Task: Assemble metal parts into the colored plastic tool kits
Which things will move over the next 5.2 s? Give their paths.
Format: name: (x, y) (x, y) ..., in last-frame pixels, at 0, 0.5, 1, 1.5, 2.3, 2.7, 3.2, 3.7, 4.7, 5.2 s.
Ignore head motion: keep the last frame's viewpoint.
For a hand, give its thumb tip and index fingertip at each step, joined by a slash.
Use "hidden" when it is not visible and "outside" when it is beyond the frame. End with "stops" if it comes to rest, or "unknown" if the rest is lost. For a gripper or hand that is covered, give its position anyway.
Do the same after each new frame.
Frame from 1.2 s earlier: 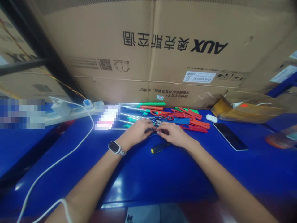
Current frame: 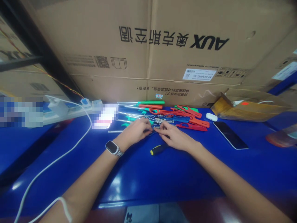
metal tube with thin wire: (130, 131) (130, 131) (129, 131) (129, 132) (131, 130) (124, 132) (126, 134) stops
small green plastic trigger piece: hidden hidden hidden hidden hidden (124, 125) (133, 125) (145, 123) (149, 123) (149, 126)
left hand: (151, 131)/(152, 133) (150, 131)/(150, 132) (147, 131)/(147, 133) (148, 131)/(148, 133) (130, 121)/(131, 122) (128, 126)/(129, 125) (133, 129)/(132, 129) (143, 121)/(141, 128) (142, 131)/(142, 128) (142, 129)/(143, 130)
right hand: (161, 135)/(152, 131) (161, 134)/(153, 130) (160, 135)/(153, 133) (160, 135)/(153, 133) (158, 134)/(153, 131) (145, 127)/(142, 127) (138, 125)/(137, 126) (149, 126)/(148, 124) (152, 126)/(151, 121) (151, 128)/(148, 125)

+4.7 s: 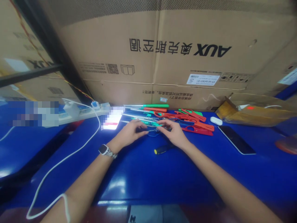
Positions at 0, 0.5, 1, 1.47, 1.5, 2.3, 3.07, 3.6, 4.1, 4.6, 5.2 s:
small green plastic trigger piece: (154, 125) (154, 128) (153, 128) (154, 129) (154, 129) (153, 131) stops
left hand: (147, 132)/(147, 130) (147, 130)/(148, 132) (154, 133)/(153, 126) (153, 132)/(154, 127) (153, 132)/(154, 127) (152, 133)/(153, 129) (154, 133)/(157, 130) (152, 133)/(158, 130) (152, 133)/(157, 131) (153, 134)/(158, 129) (147, 131)/(149, 133)
right hand: (157, 128)/(156, 123) (156, 130)/(153, 128) (154, 127)/(155, 128) (159, 125)/(157, 124) (160, 126)/(158, 123) (158, 135)/(157, 133) (158, 134)/(160, 133) (159, 134)/(158, 133) (159, 134)/(159, 132) (155, 132)/(156, 132) (155, 133)/(156, 133)

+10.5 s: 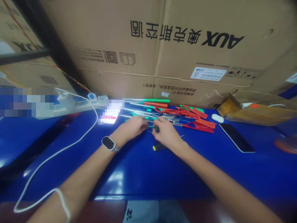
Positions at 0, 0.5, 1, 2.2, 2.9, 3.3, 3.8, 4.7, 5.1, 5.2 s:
left hand: (146, 127)/(147, 129) (147, 126)/(147, 129) (147, 126)/(147, 129) (149, 125)/(151, 128) (150, 124)/(150, 127) (153, 127)/(155, 125) (153, 126)/(154, 129) (157, 129)/(157, 126) stops
right hand: (155, 129)/(153, 129) (155, 128)/(154, 129) (155, 128)/(154, 128) (157, 128)/(155, 127) (158, 127)/(156, 128) (159, 128)/(157, 129) (157, 131)/(159, 126) (162, 128)/(159, 126) (159, 129)/(161, 128) (160, 129)/(162, 129)

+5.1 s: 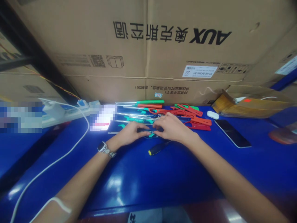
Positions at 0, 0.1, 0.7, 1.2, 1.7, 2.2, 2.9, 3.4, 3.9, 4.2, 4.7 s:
metal tube with thin wire: (130, 132) (131, 132) (129, 133) (128, 131) (134, 124) (132, 124) stops
left hand: (151, 134)/(153, 131) (151, 134)/(153, 131) (151, 131)/(153, 127) (149, 130)/(151, 128) (147, 129)/(150, 126) (147, 130)/(150, 127) (145, 130)/(148, 129) (145, 131)/(146, 131) (142, 132)/(146, 130) (142, 132)/(146, 131) (143, 135)/(142, 133)
right hand: (155, 132)/(156, 131) (155, 132)/(157, 132) (155, 129)/(151, 130) (158, 132)/(153, 125) (159, 127)/(156, 126) (156, 128)/(152, 125) (154, 129)/(151, 130) (153, 130)/(149, 131) (154, 130)/(151, 131) stops

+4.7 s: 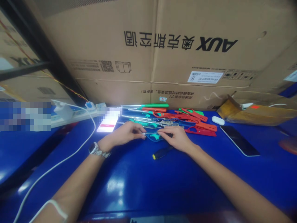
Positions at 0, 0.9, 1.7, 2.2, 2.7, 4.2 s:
small green plastic trigger piece: (155, 136) (153, 137) (153, 138) (151, 132) (153, 129) (155, 129)
left hand: (147, 138)/(146, 136) (150, 133)/(152, 135) (151, 135)/(151, 138) (150, 129)/(149, 135) (149, 128)/(148, 134) (151, 128)/(152, 133)

